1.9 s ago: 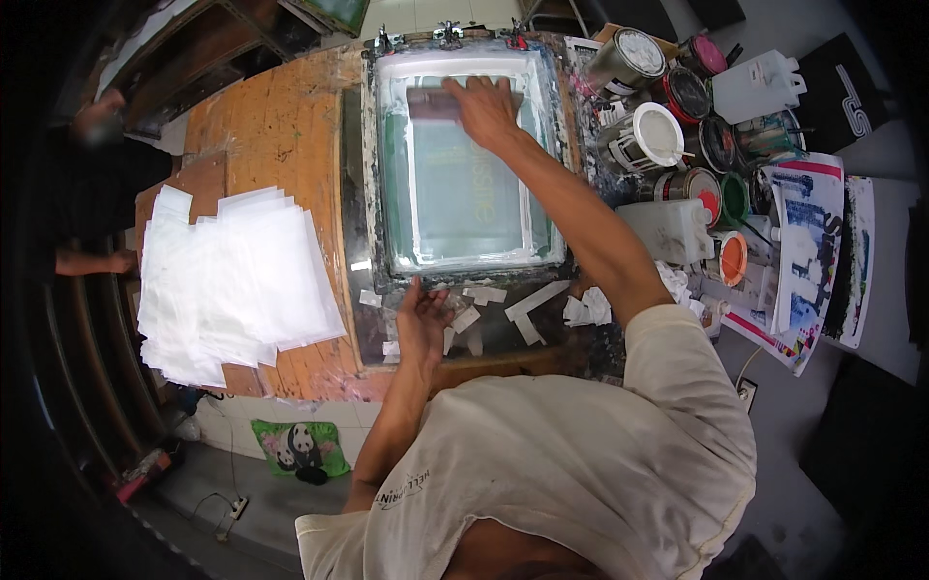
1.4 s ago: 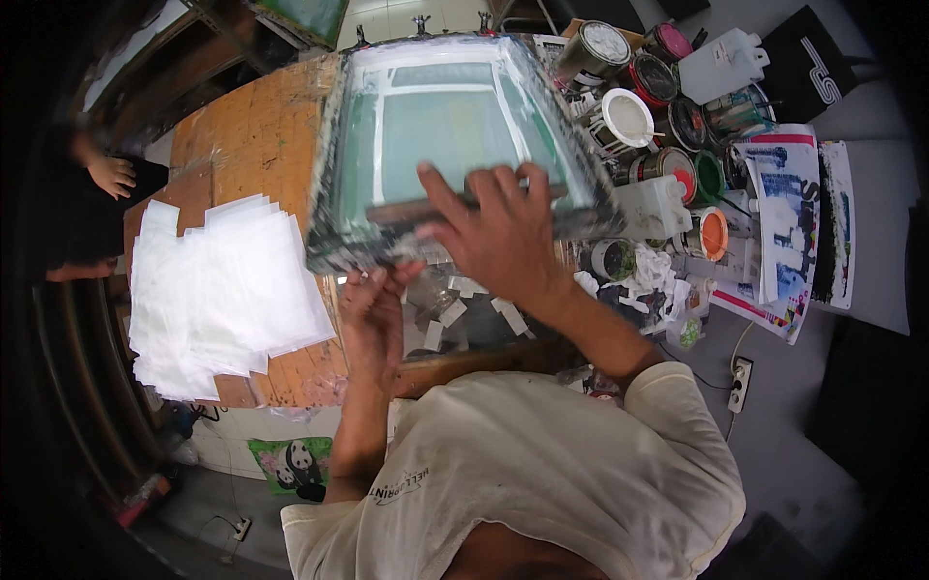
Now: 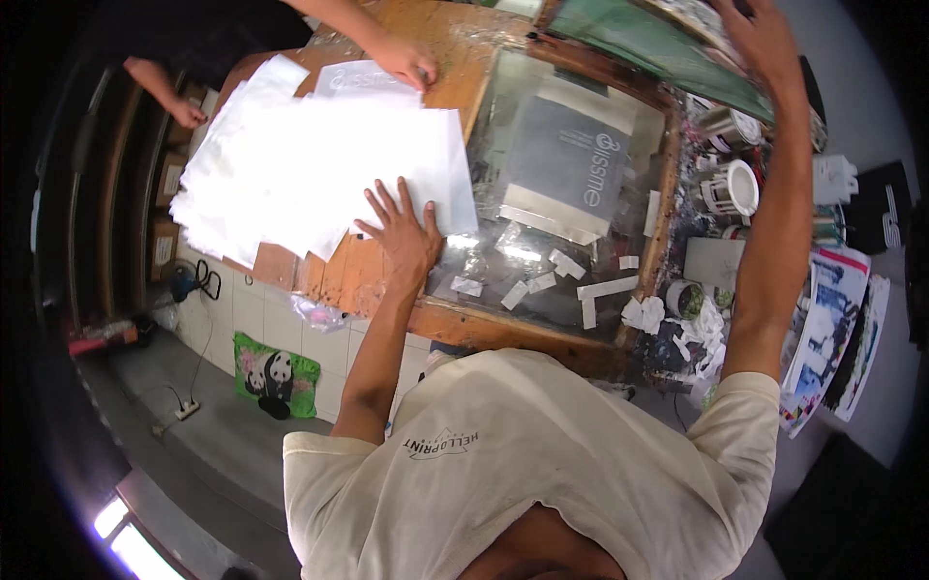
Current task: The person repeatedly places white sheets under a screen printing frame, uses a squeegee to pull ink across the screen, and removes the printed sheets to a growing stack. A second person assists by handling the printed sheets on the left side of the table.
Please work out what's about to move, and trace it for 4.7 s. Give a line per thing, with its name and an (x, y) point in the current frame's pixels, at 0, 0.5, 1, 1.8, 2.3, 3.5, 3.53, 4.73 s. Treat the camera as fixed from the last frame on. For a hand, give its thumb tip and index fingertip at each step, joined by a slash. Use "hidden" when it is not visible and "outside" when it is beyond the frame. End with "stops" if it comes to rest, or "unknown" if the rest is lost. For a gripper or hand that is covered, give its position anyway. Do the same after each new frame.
screen printing frame: (671, 46) (649, 54) (648, 18) (592, 150) (587, 152) (667, 93) (669, 83) (666, 67)
wooden squeegee: hidden hidden hidden (605, 131) (600, 113) (678, 64) (672, 50) hidden
white sheet: (418, 171) (577, 158) (597, 168) hidden hidden (671, 159) stops
left hand: (428, 205)/(398, 180) (595, 198)/(591, 169) (570, 220)/(563, 187) (518, 231)/(526, 241) (516, 237)/(523, 247) (548, 97)/(552, 95) (549, 97)/(549, 94) (580, 202)/(579, 173)
right hand: outside outside outside/(716, 1) (609, 143)/(600, 124) (605, 122)/(591, 108) (659, 52)/(683, 67) (662, 38)/(686, 61) outside/(715, 29)

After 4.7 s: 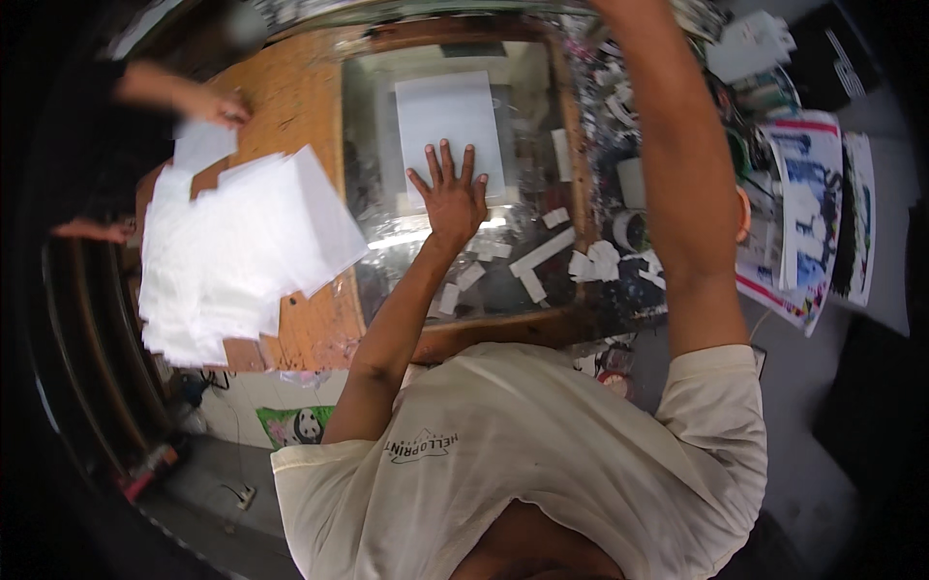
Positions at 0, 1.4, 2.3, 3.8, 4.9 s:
screen printing frame: (450, 12) (468, 128) (463, 126) outside outside
wooden squeegee: hidden (470, 180) (460, 64) hidden hidden
white sheet: (449, 135) hidden hidden (309, 156) (254, 79)
white sheet: hidden hidden hidden (317, 248) (461, 140)
left hand: (479, 179)/(466, 149) (419, 236)/(430, 239) (421, 236)/(433, 243) (250, 173)/(241, 175) (473, 200)/(460, 168)
right hand: outside (475, 183)/(462, 153) (466, 69)/(448, 47) outside outside

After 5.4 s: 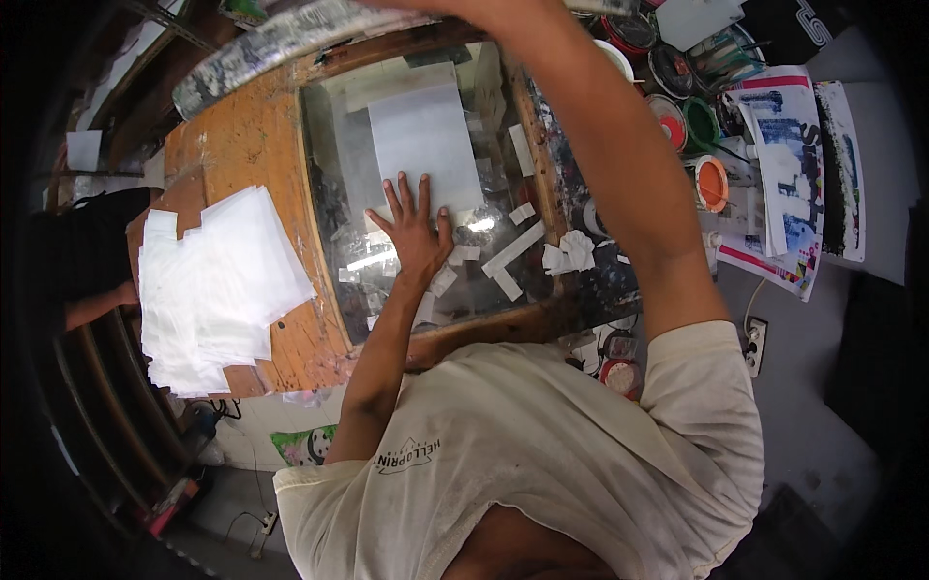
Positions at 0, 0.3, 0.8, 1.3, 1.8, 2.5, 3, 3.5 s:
screen printing frame: (348, 22) (414, 123) (418, 141) (419, 141) (416, 137) (343, 23) (346, 18) (369, 21)
wooden squeegee: hidden (425, 160) (410, 65) (429, 173) (430, 212) (388, 65) outside hidden
white sheet: (425, 151) hidden hidden hidden hidden (408, 149) (184, 228) (184, 228)
white sheet: hidden hidden hidden hidden hidden hidden (264, 269) (294, 242)
left hand: (436, 212)/(418, 180) (380, 267)/(383, 249) (391, 263)/(406, 266) (392, 261)/(406, 260) (383, 261)/(392, 260) (377, 128)/(375, 126) (191, 271)/(175, 280) (311, 260)/(278, 256)
right hand: outside (420, 160)/(410, 129) (416, 66)/(403, 63) (439, 182)/(419, 171) (432, 223)/(420, 205) outside outside outside

